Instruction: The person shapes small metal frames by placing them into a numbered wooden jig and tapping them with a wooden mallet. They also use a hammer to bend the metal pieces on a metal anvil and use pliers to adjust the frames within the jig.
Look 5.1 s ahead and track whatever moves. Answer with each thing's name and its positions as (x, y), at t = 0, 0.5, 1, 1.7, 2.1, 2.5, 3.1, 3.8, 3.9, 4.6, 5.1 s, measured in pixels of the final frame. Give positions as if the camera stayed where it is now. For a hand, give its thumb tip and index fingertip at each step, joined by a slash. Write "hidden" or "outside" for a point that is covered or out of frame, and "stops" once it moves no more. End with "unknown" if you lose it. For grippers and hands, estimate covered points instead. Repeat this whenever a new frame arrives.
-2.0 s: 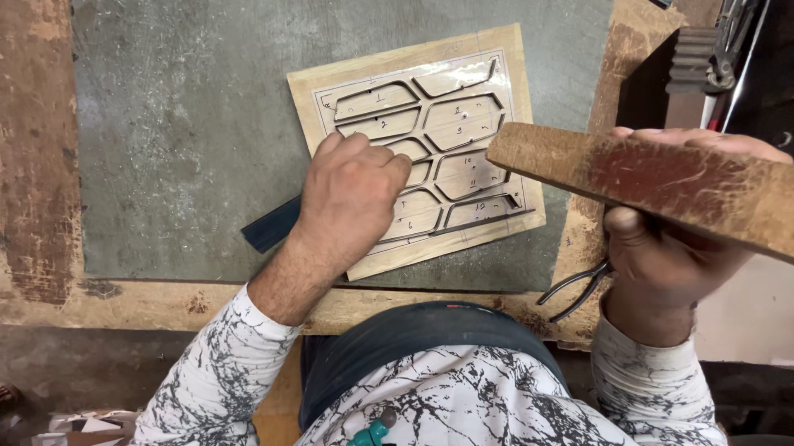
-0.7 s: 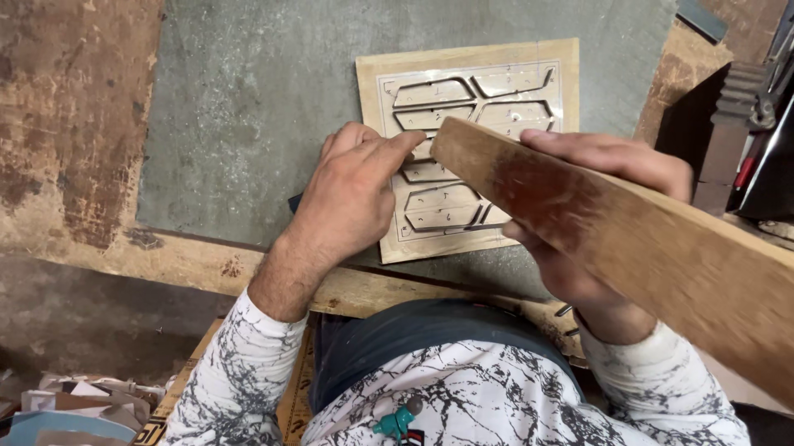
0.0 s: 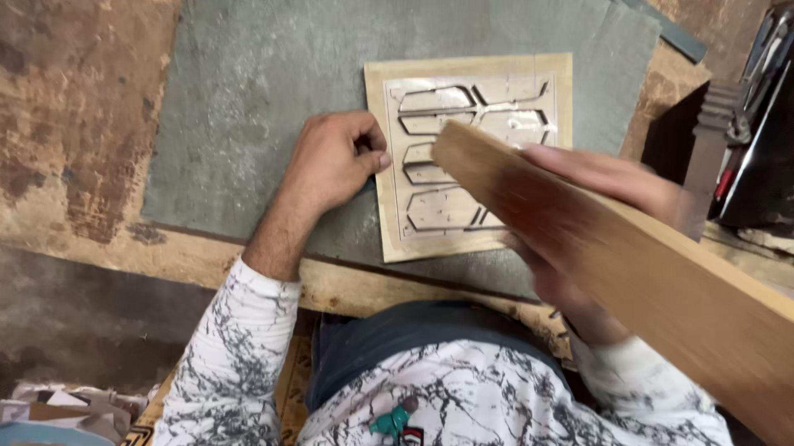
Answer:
long wooden mallet block: (602, 254) (572, 193) (595, 240) (528, 183) (621, 186) (608, 141) (523, 146) (591, 141) (590, 138) (622, 132) (622, 132)
wooden-handled hammer: hidden hidden hidden hidden hidden hidden hidden hidden hidden (637, 287) (603, 299)
blue steel strip: hidden hidden hidden hidden hidden hidden hidden (331, 178) (336, 172) (334, 151) (540, 204)
left hand: (388, 158)/(376, 149) (388, 153)/(374, 144) (386, 151)/(372, 142) (389, 157)/(374, 145) (386, 158)/(367, 147) (384, 162)/(364, 150) (383, 161)/(361, 150) (330, 189)/(317, 164) (344, 190)/(329, 162) (339, 155)/(332, 138) (531, 222)/(523, 209)
right hand: (498, 217)/(567, 168) (459, 196)/(512, 134) (467, 203)/(528, 144) (450, 187)/(481, 129) (499, 172)/(566, 116) (503, 163)/(554, 117) (450, 179)/(472, 133) (569, 145)/(610, 137) (587, 142)/(617, 128) (679, 280)/(687, 279) (590, 317)/(617, 314)

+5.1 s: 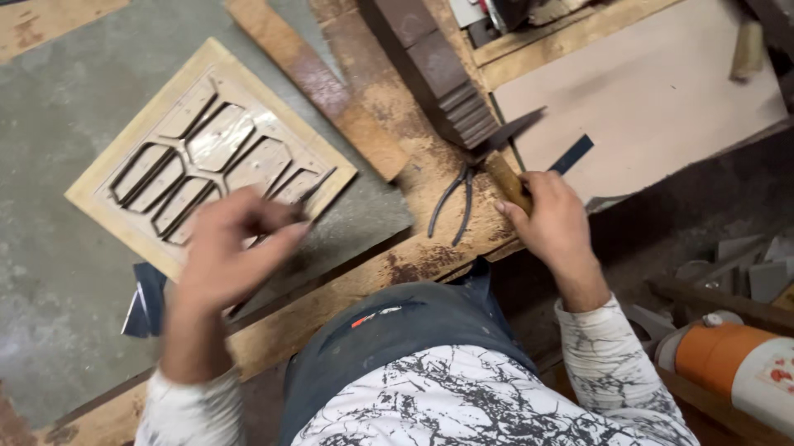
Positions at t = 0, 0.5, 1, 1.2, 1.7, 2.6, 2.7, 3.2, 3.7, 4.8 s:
wooden-handled hammer: (506, 171) (590, 185) (567, 190) (566, 192) (564, 192) (577, 185) (574, 185) (573, 185) (567, 188) (480, 170)
blue steel strip: (304, 198) (435, 153) (457, 148) (459, 149) (462, 150) (461, 160) (456, 182) (463, 173) (463, 167) (162, 277)
left hand: (297, 231)/(280, 228) (436, 171)/(427, 166) (458, 151)/(448, 138) (457, 150)/(450, 139) (464, 153)/(454, 141) (463, 170)/(461, 130) (460, 180)/(463, 135) (450, 178)/(448, 163) (453, 173)/(447, 169) (173, 306)/(151, 290)
right hand: (500, 205)/(525, 176) (565, 224)/(569, 200) (555, 226)/(595, 175) (554, 227)/(591, 176) (559, 230)/(590, 179) (564, 225)/(599, 171) (561, 224)/(597, 171) (558, 221)/(593, 169) (561, 226)/(598, 180) (496, 191)/(499, 160)

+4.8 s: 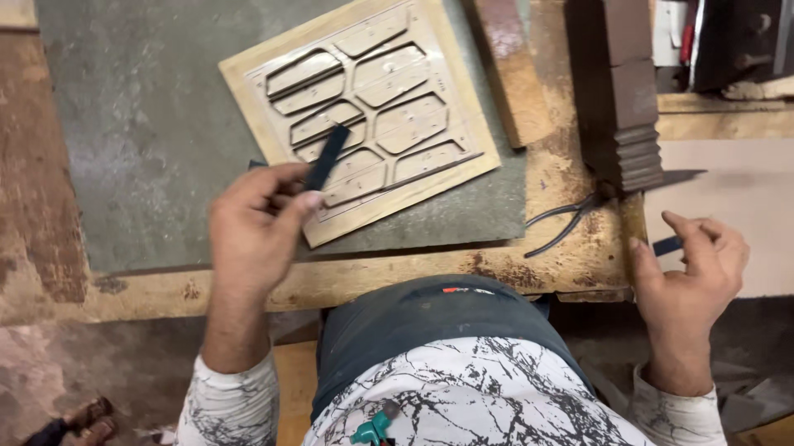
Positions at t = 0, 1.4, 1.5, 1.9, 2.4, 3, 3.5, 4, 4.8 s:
long wooden mallet block: (505, 43) (522, 41) (546, 35) (513, 116) (471, 209) (445, 205) (423, 233) (241, 157) (385, 177)
blue steel strip: (324, 164) (359, 200) (360, 201) (361, 202) (365, 204) (347, 204) (348, 209) (356, 202) (368, 192)
left hand: (319, 194)/(308, 170) (318, 201)/(337, 181) (318, 203)/(337, 182) (320, 207)/(337, 189) (323, 209)/(338, 191) (293, 218)/(302, 185) (303, 203)/(294, 184) (315, 231)/(309, 230) (314, 231)/(305, 231)
right hand: (636, 243)/(665, 217) (507, 54)/(525, 35) (517, 38)/(526, 18) (462, 152)/(500, 77) (382, 214)/(406, 145) (352, 224)/(356, 153) (328, 243)/(328, 176) (225, 229)/(139, 174) (316, 220)/(313, 164)

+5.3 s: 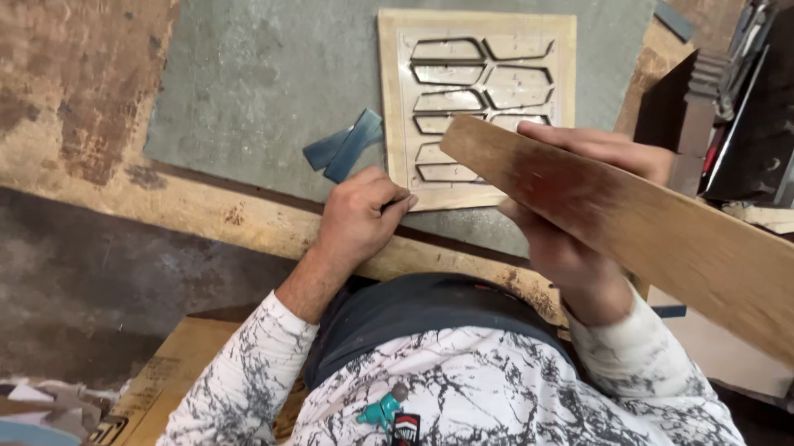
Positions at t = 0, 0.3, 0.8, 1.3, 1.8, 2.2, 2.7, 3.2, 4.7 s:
long wooden mallet block: (614, 213) (625, 177) (615, 143) (666, 183) (705, 126) (608, 107) stops
dark metal pliers: (579, 265) (579, 265) (579, 265) (579, 265) (579, 265) (579, 265) (586, 256) (617, 294) (533, 175)
left hand: (410, 198)/(401, 196) (411, 199)/(402, 198) (411, 199)/(403, 197) (412, 198)/(404, 195) (420, 199)/(411, 189) (446, 208)/(453, 167) (447, 197)/(447, 189) (457, 195)/(457, 178) (459, 199)/(451, 191)
right hand: (504, 197)/(577, 152) (533, 181)/(609, 128) (529, 162)/(559, 122) (565, 189)/(634, 140) (611, 169)/(662, 138) (611, 134)/(638, 117) (586, 260)/(589, 242) (607, 297)/(599, 291) (547, 174)/(590, 158)

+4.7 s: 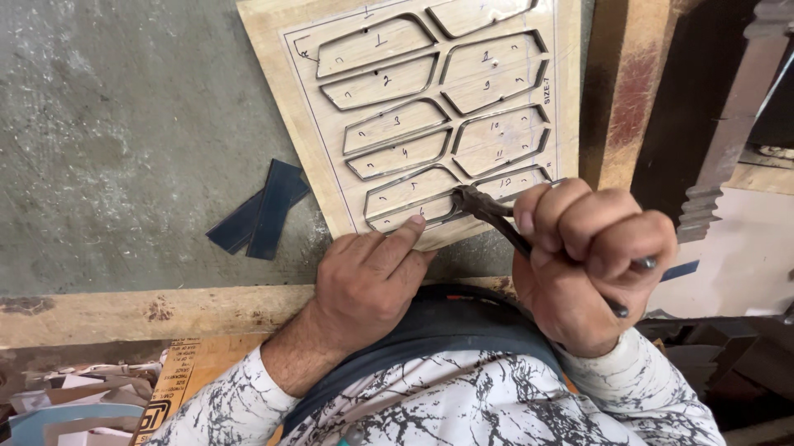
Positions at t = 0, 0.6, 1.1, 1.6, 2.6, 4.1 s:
wooden-handled hammer: (654, 272) (654, 272) (654, 272) (654, 272) (674, 309) (674, 309)
dark metal pliers: (527, 235) (613, 307) (563, 269) (560, 255) stops
blue steel strip: (273, 209) (273, 209) (279, 170) (257, 182) (589, 202) (594, 208)
left hand: (431, 259)/(419, 250) (431, 289)/(418, 277) (296, 220)/(262, 203) (305, 225)/(272, 187) (615, 219)/(606, 202) (620, 225)/(623, 206)
right hand: (547, 255)/(613, 258) (596, 298)/(589, 279) (544, 291)/(570, 269) (666, 266)/(680, 273) (663, 356)/(646, 325) (641, 338)/(710, 325)

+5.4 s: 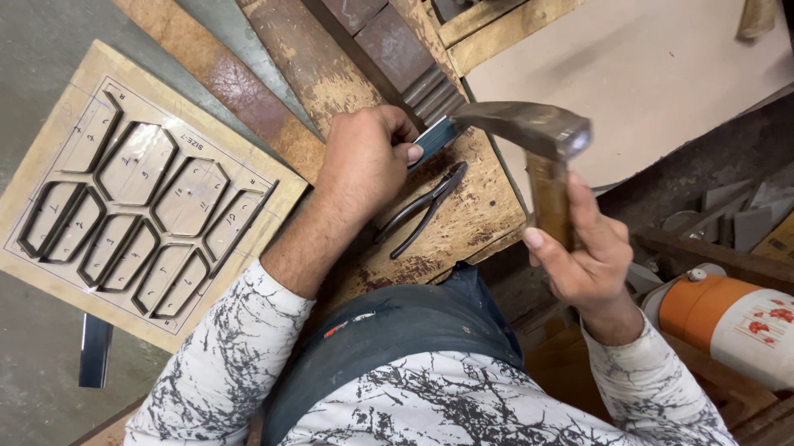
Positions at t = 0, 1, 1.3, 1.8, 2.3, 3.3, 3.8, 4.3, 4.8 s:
long wooden mallet block: (223, 81) (223, 81) (223, 81) (223, 81) (243, 103) (220, 304) (189, 360) (133, 409) (149, 390)
wooden-handled hammer: (547, 177) (555, 174) (489, 173) hidden hidden hidden hidden hidden hidden
blue steel strip: (426, 146) (394, 173) (115, 304) (139, 315) (159, 311) (176, 297) (151, 332) (162, 323) (162, 323)
left hand: (425, 150)/(413, 145) (380, 186)/(382, 168) (109, 367)/(82, 308) (116, 323)/(100, 308) (125, 347)/(123, 335) (142, 347)/(148, 327) (123, 380)/(94, 348) (141, 372)/(121, 364) (163, 367)/(135, 360)
right hand: (531, 229)/(572, 174) (538, 216)/(576, 170) (500, 203)/(502, 166) (275, 183)/(262, 139) (202, 165)/(216, 122) (158, 350)/(71, 311) (137, 411)/(39, 381) outside outside

